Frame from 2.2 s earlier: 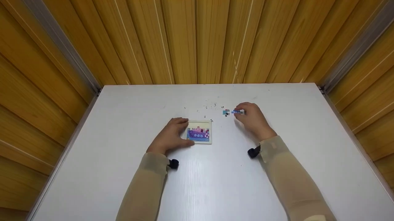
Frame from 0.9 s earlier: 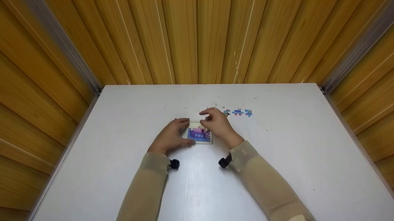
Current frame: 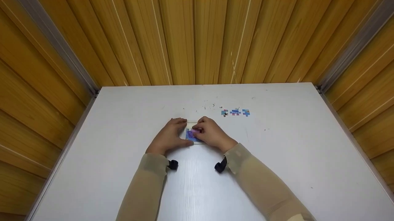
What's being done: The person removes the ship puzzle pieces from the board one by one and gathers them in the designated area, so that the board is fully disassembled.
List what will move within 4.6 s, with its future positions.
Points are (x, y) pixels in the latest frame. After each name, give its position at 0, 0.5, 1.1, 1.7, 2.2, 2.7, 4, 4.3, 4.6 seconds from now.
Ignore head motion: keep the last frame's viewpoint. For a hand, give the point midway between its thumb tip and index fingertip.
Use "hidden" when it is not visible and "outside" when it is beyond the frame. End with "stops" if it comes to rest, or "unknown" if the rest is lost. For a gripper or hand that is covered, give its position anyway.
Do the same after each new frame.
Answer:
purple and light blue puzzle piece: (190, 133) (190, 133) (190, 132) (190, 132) (190, 131) (190, 132) (191, 129) (193, 124) (203, 121)
right hand: (196, 133) (196, 133) (196, 133) (196, 134) (195, 134) (194, 134) (195, 130) (197, 126) (207, 123)

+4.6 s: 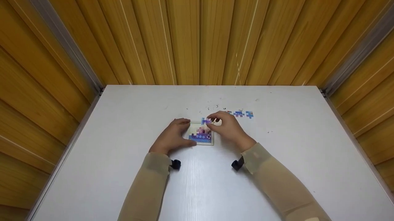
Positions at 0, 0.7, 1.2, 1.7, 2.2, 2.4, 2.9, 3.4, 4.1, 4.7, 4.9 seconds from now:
purple and light blue puzzle piece: (206, 122) (220, 119) (226, 121) (229, 124) stops
right hand: (210, 124) (224, 122) (230, 123) (232, 126) (234, 126) (234, 126) (231, 125) (216, 123) (205, 124) (202, 134) (202, 132)

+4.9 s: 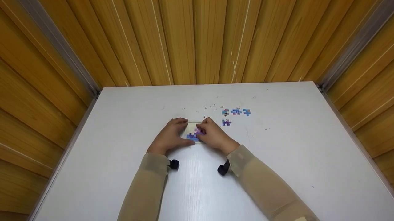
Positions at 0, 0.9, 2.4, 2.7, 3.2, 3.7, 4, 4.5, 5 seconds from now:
pink and purple puzzle piece: (198, 131) (198, 131) (199, 129) (203, 127) (215, 124) (227, 120) (232, 119) (236, 121) (238, 120)
right hand: (200, 132) (199, 133) (201, 132) (206, 131) (218, 129) (230, 126) (235, 125) (239, 126) (242, 126)

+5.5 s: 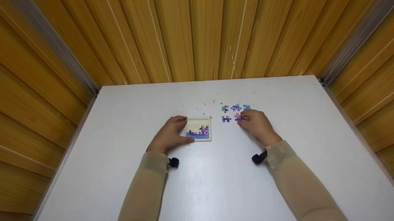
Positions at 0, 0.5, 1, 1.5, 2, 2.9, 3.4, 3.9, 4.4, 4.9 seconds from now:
right hand: (242, 122) (239, 119) (218, 117) (208, 122) (207, 129) stops

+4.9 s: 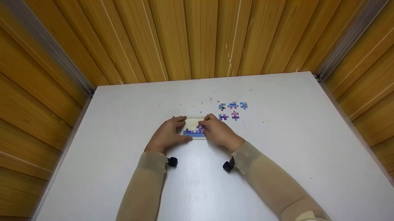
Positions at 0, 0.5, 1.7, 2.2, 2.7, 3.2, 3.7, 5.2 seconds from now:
dark purple patterned puzzle piece: (201, 128) (201, 128) (221, 117) (235, 115) (245, 114) stops
right hand: (204, 128) (204, 128) (227, 123) (241, 119) (249, 118) (252, 119) (253, 118) (253, 116)

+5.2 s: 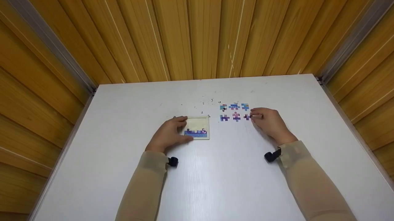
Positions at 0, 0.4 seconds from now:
right hand: (255, 117) (247, 114)

